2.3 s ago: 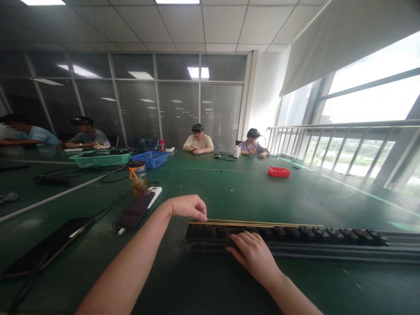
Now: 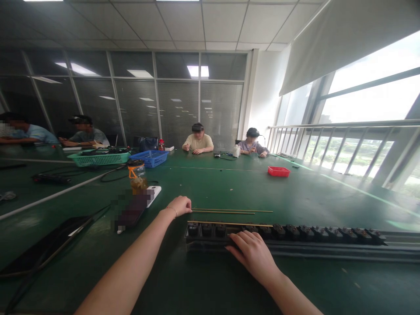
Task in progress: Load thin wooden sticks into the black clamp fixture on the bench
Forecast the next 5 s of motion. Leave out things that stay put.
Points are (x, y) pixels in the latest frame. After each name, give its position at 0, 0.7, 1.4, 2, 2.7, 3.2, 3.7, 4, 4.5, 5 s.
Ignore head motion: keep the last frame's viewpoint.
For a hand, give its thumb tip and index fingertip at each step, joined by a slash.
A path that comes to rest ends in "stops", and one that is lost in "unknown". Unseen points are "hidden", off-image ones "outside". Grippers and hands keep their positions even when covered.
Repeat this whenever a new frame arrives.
long black clamp fixture: (295, 242) (295, 242) (295, 242) (295, 242) (334, 245) (358, 247) (355, 248) stops
long thin wooden stick: (233, 210) (233, 210) (233, 210) (233, 210) (233, 210) (233, 210) (233, 210) (233, 210) (233, 213) (247, 196)
thin wooden stick: (222, 212) (221, 212) (221, 212) (221, 212) (221, 212) (221, 212) (221, 212) (221, 212) (222, 213) (237, 198)
thin wooden stick: (230, 224) (231, 225) (214, 211) (212, 211) (212, 211) (212, 211) (212, 211) (212, 211) (214, 212) (229, 199)
left hand: (191, 211)/(189, 212) (205, 227)/(209, 223) (190, 213)/(190, 212) (187, 210)/(188, 206) (185, 215)/(185, 209) (186, 215)/(186, 208) (185, 215)/(186, 209) (185, 215)/(185, 208) (181, 209)/(185, 209) (183, 212)/(185, 210)
right hand: (230, 246)/(230, 239) (229, 246)/(229, 239) (229, 247)/(229, 239) (229, 247)/(229, 240) (282, 250)/(280, 243) (339, 251)/(336, 240) (303, 220)/(299, 218) (217, 216)/(215, 213) (208, 219)/(210, 211) (247, 204)/(236, 199)

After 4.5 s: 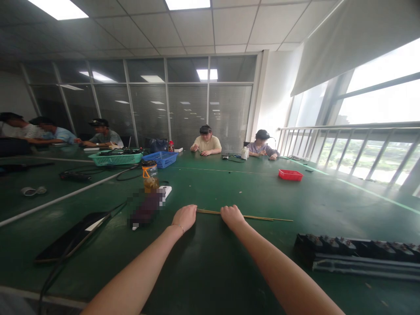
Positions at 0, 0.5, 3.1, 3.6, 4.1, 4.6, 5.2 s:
long black clamp fixture: (382, 259) (382, 259) (393, 258) (354, 252) (308, 247) stops
long thin wooden stick: (245, 216) (262, 199) (264, 227) stops
thin wooden stick: (235, 215) (251, 200) (252, 226) stops
thin wooden stick: (226, 214) (243, 202) (251, 226) stops
left hand: (195, 209)/(198, 209) (196, 213)/(198, 211) (199, 214)/(200, 213) (200, 214)/(201, 213) (198, 213)/(200, 211) (209, 213)/(207, 213) (209, 218)/(214, 218)
right hand: (221, 220)/(222, 213) (263, 207)/(250, 201) (357, 261)/(359, 253) (280, 248)/(289, 249) (237, 247)/(242, 243) (238, 245)/(242, 244) (234, 246)/(239, 242)

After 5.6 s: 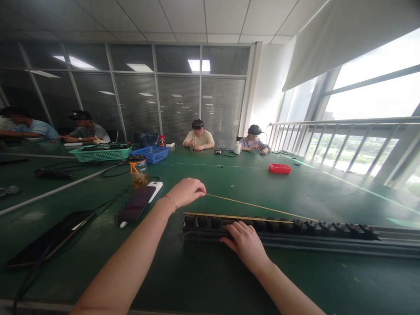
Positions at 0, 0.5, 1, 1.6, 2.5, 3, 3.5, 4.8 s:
long thin wooden stick: (259, 207) (235, 206) stops
thin wooden stick: (239, 218) (239, 218) (239, 218) (234, 212) (221, 207) stops
thin wooden stick: (238, 218) (238, 218) (238, 218) (238, 218) (238, 218) (244, 218) (228, 199) (215, 207)
left hand: (203, 194)/(204, 196) (195, 202)/(196, 204) (202, 210)/(203, 209) (205, 208)/(202, 208) (198, 190)/(195, 193) (200, 215)/(200, 214) (195, 196)/(195, 197) (190, 204)/(193, 202)

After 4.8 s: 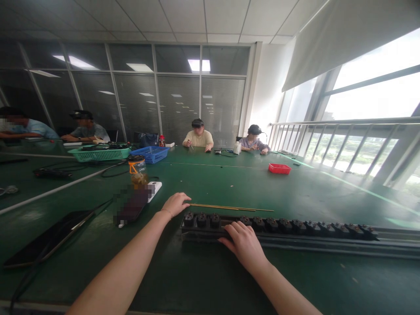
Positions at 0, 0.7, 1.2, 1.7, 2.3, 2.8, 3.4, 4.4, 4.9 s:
long black clamp fixture: (290, 235) (303, 237) (348, 244) (360, 250) stops
long thin wooden stick: (233, 208) (233, 208) (233, 208) (233, 208) (233, 208) (240, 200) (253, 187) (351, 234) (355, 236)
thin wooden stick: (220, 207) (220, 207) (220, 207) (220, 207) (222, 207) (229, 200) (242, 189) (343, 234) (347, 238)
thin wooden stick: (215, 207) (215, 207) (215, 207) (215, 207) (215, 208) (223, 201) (236, 190) (337, 234) (340, 240)
left hand: (188, 204)/(191, 202) (183, 205)/(184, 207) (183, 205)/(184, 207) (186, 206)/(186, 208) (186, 206)/(186, 208) (186, 207)/(186, 209) (187, 200)/(187, 203) (188, 201)/(188, 206) (189, 202)/(189, 206)
right hand: (223, 239)/(226, 233) (235, 242)/(240, 238) (308, 255)/(305, 245) (341, 250)/(333, 239) (212, 214)/(212, 209) unknown

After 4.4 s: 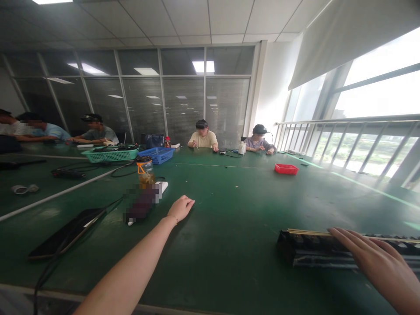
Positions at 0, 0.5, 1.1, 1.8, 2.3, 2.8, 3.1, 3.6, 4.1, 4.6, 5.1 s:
long black clamp fixture: (371, 253) (371, 253) (371, 253) (371, 253) (371, 253) (376, 251) (341, 245) (303, 241) stops
long thin wooden stick: (361, 236) (364, 238) (366, 238) (368, 237) (368, 237) (368, 237) (368, 237) (368, 237) (368, 237) (256, 220) (246, 201)
thin wooden stick: (351, 235) (354, 239) (355, 238) (247, 221) stops
thin wooden stick: (345, 235) (348, 241) (350, 238) (248, 221) stops
left hand: (194, 201)/(194, 206) (194, 201)/(194, 206) (195, 201)/(196, 205) (195, 202)/(195, 205) (195, 202)/(196, 204) (196, 202)/(197, 204) (197, 203)/(197, 205) (198, 202)/(197, 204) (205, 216)/(206, 215) (208, 219)/(205, 217) (207, 198)/(207, 199)
right hand: (363, 258)/(330, 231) (360, 258)/(334, 234) (359, 255)/(332, 231) (364, 259)/(332, 229) (354, 268)/(346, 244) (316, 254)/(322, 251) (263, 243)/(268, 242) (229, 240)/(233, 237) stops

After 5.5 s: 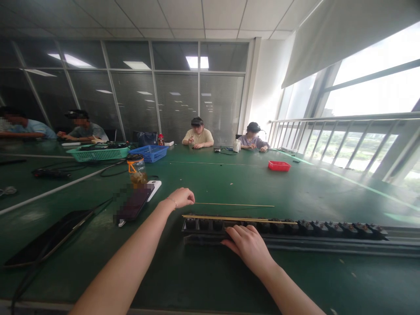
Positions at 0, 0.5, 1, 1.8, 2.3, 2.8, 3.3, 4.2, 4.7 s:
thin wooden stick: (239, 219) (239, 219) (240, 218) (220, 206) stops
thin wooden stick: (240, 220) (240, 220) (240, 220) (240, 220) (240, 220) (244, 220) (231, 192) (222, 206) (224, 207)
left hand: (192, 203)/(194, 204) (196, 204)/(197, 205) (202, 220)/(201, 218) (193, 205)/(193, 206) (198, 194)/(197, 195) (201, 218)/(201, 219) (196, 195)/(196, 195) (191, 206)/(191, 204) (191, 204)/(194, 203)

